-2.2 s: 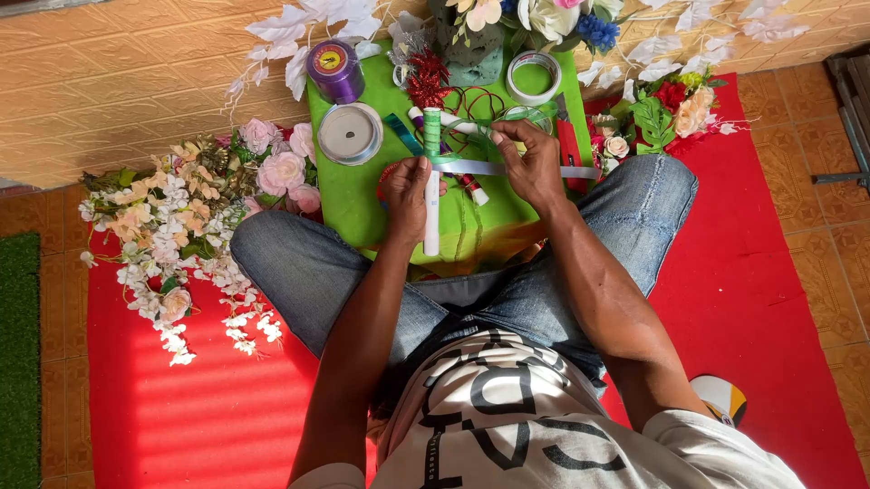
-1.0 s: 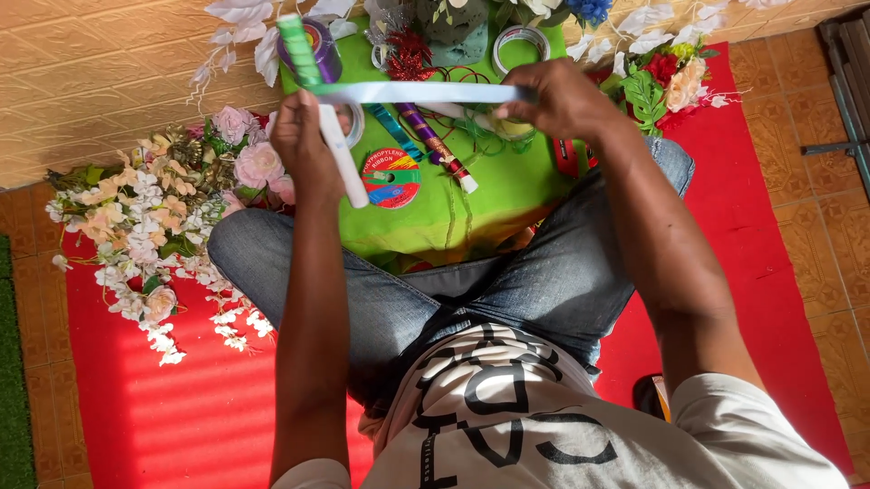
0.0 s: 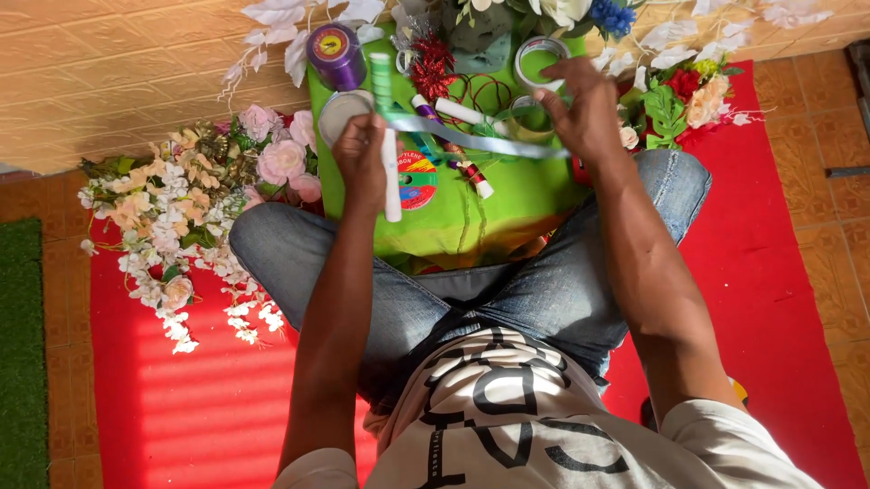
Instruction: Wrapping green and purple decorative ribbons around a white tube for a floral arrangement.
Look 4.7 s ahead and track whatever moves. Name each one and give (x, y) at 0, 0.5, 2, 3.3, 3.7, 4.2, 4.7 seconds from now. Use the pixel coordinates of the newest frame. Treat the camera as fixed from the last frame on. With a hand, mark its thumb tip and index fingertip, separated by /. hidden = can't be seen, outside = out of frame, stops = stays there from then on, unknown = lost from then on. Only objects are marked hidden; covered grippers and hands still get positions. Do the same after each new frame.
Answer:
white tube partly wrapped in green: (387, 137) (439, 157) (443, 160) stops
silver-white satin ribbon strip: (476, 141) (475, 153) (465, 153) (503, 198) (502, 196) stops
thin green ribbon: (383, 87) (454, 115) (456, 117) (474, 137) stops
left hand: (381, 122)/(384, 122) (443, 143)/(444, 141) (447, 144)/(446, 142) (465, 157)/(455, 147) stops
right hand: (535, 94)/(541, 79) (475, 131)/(467, 119) (469, 146)/(469, 145) (496, 117)/(488, 108) stops

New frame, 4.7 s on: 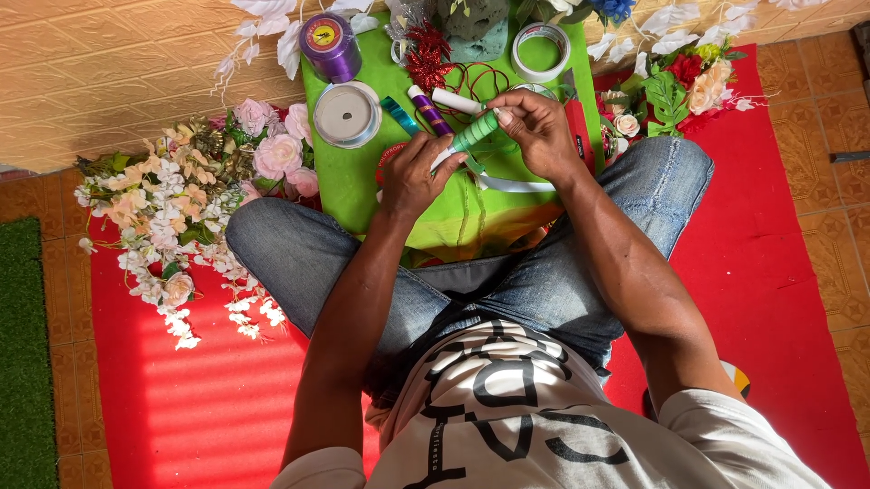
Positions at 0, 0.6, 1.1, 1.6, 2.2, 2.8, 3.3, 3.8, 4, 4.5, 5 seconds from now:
white tube partly wrapped in green: (446, 153) (443, 156) (443, 156) (444, 154) (409, 133) (398, 136) (402, 136) (409, 137) (416, 141) (434, 150) (437, 152)
silver-white satin ribbon strip: (500, 185) (501, 184) (501, 184) (502, 185) (482, 142) (491, 121) (490, 120) (492, 124) (501, 125) (515, 140) (515, 139)
thin green ribbon: (476, 130) (474, 134) (475, 134) (475, 133) (417, 94) (397, 89) (397, 90) (406, 91) (417, 93) (444, 106) (448, 110)
left hand: (461, 155)/(451, 138) (460, 157)/(449, 138) (461, 156)/(450, 140) (461, 156)/(451, 140) (416, 124)/(409, 118) (399, 119)/(397, 119) (396, 115)/(398, 118) (400, 116)/(405, 119) (410, 119)/(414, 121) (435, 133)/(435, 132) (439, 136)/(438, 134)
right hand: (496, 112)/(487, 99) (494, 127)/(489, 108) (493, 131)/(487, 112) (494, 129)/(486, 102) (506, 108)/(507, 79) (500, 116)/(498, 97) (498, 116)/(496, 105) (499, 120)/(495, 109) (501, 112)/(495, 108) (474, 135)/(473, 112) (466, 146)/(466, 121)

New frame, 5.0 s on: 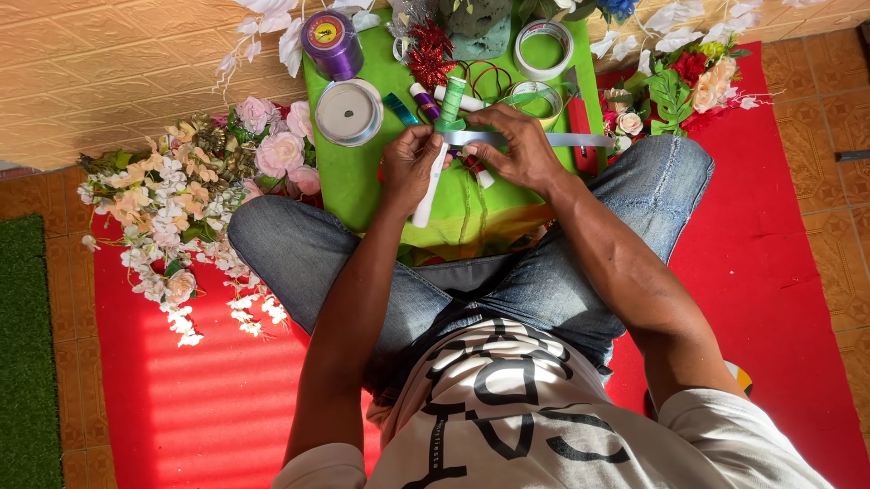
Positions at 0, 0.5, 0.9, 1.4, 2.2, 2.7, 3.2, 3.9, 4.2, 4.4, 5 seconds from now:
white tube partly wrapped in green: (439, 151) (441, 151) (442, 153) (441, 152) (423, 142) (413, 134) (431, 147) (435, 142) stops
silver-white satin ribbon strip: (517, 139) (524, 143) (524, 144) (525, 144) (511, 139) (507, 134) (531, 124) (522, 115) (517, 111) (517, 121) (515, 125)
thin green ribbon: (450, 109) (453, 109) (453, 109) (451, 108) (428, 100) (413, 91) (438, 103) (436, 95) (430, 94) (432, 90) (422, 97)
left hand: (441, 135)/(440, 133) (442, 137)/(440, 133) (441, 138)/(439, 133) (441, 137)/(436, 133) (426, 130)/(418, 125) (412, 123)/(405, 119) (437, 135)/(427, 128) (437, 124)/(431, 123) (438, 122)/(431, 122) (432, 122)/(426, 120) (414, 120)/(417, 119)
right hand: (467, 145)/(468, 120) (470, 141)/(466, 138) (470, 142)/(467, 132) (470, 140)/(468, 120) (488, 124)/(484, 124) (488, 122)/(483, 117) (471, 137)/(464, 132) (443, 176)/(445, 158) stops

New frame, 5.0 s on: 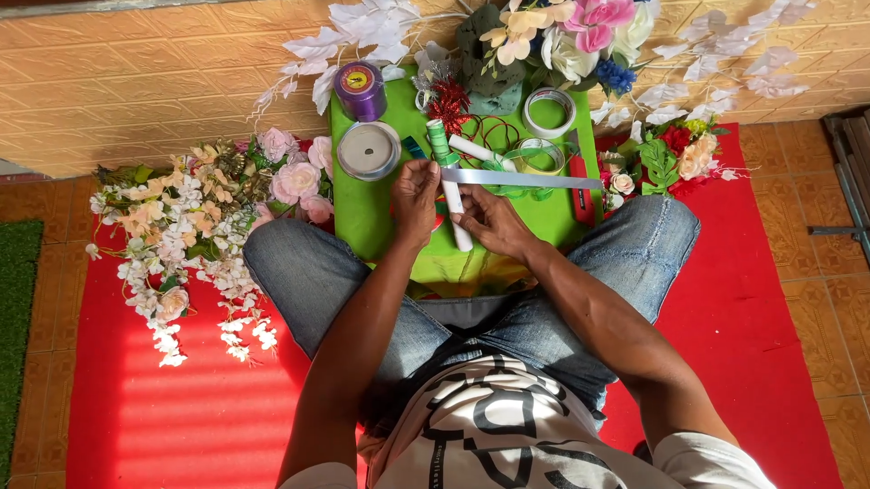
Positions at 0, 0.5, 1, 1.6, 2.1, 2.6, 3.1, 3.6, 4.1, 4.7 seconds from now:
left hand: (431, 166)/(433, 166) (441, 170)/(442, 163) (433, 166)/(438, 158) (424, 159)/(427, 149) (426, 161)/(431, 156) (430, 164)/(435, 152) (418, 160)/(422, 148) stops
right hand: (457, 219)/(455, 197) (461, 218)/(458, 196) (460, 217)/(463, 210) (461, 220)/(467, 216) (458, 219)/(468, 216) (459, 217)/(470, 212) (458, 217)/(470, 214) (461, 216)/(471, 215) (462, 213)/(473, 215) (473, 203)/(467, 187)

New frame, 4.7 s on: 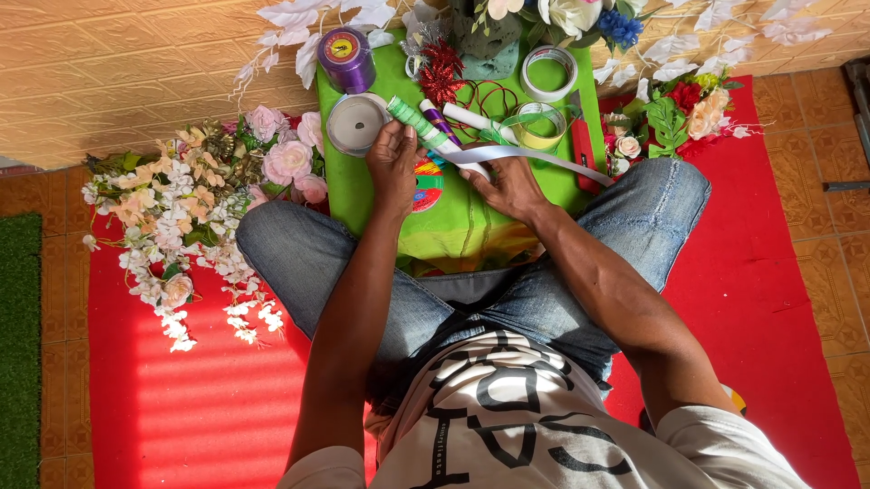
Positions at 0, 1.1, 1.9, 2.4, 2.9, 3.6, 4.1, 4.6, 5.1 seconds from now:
white tube partly wrapped in green: (440, 143) (440, 137) (439, 141) (441, 146) (444, 151) (448, 169) (419, 166) (427, 172) (436, 175)
silver-white satin ribbon strip: (526, 152) (522, 142) (521, 141) (520, 126) (521, 111) (526, 115) (523, 116) (517, 120) (516, 122)
thin green ribbon: (415, 121) (408, 121) (405, 126) (409, 127) (412, 129) (425, 131) (405, 126) (425, 128) (435, 132)
left hand: (411, 130)/(411, 120) (410, 129)/(410, 125) (419, 131)/(408, 127) (423, 135)/(409, 130) (417, 131)/(405, 127) (424, 139)/(423, 130) (400, 132)/(401, 124) (420, 138)/(418, 128) (431, 141)/(429, 129)
right hand: (469, 174)/(462, 157) (473, 162)/(474, 160) (471, 172)/(474, 160) (467, 151)/(473, 170) (486, 139)/(486, 156) (504, 130)/(506, 130) (503, 130)/(505, 132) (500, 133)/(500, 136) (495, 136)/(497, 139)

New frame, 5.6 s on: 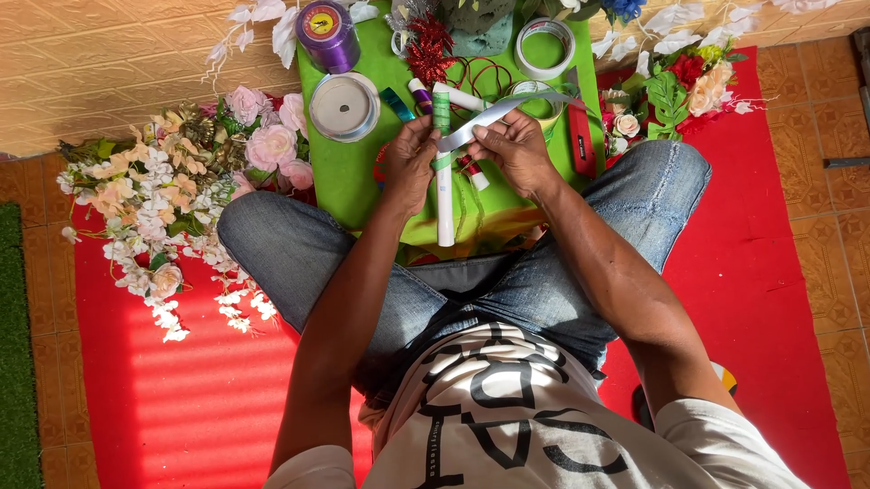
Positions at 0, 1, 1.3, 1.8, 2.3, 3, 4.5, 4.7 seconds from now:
white tube partly wrapped in green: (443, 168) (440, 163) (431, 160) (389, 142) (406, 146) (428, 159) (434, 147) (434, 132)
silver-white satin ribbon strip: (507, 106) (510, 118) (508, 121) (487, 110) (509, 125) (517, 159) (535, 191) (537, 181)
thin green ribbon: (442, 122) (434, 116) (425, 112) (369, 100) (397, 101) (434, 114) (411, 105) (406, 103)
left hand: (437, 132)/(434, 119) (428, 128)/(426, 115) (414, 123)/(412, 109) (359, 109)/(355, 98) (387, 110)/(384, 97) (423, 125)/(420, 108) (414, 120)/(407, 103) (412, 118)/(406, 105)
right hand: (479, 129)/(481, 124) (472, 133)/(475, 131) (467, 136)/(468, 138) (476, 132)/(474, 122) (481, 132)/(479, 132) (463, 149)/(465, 142) (438, 176)/(438, 133) (452, 161)/(452, 123)

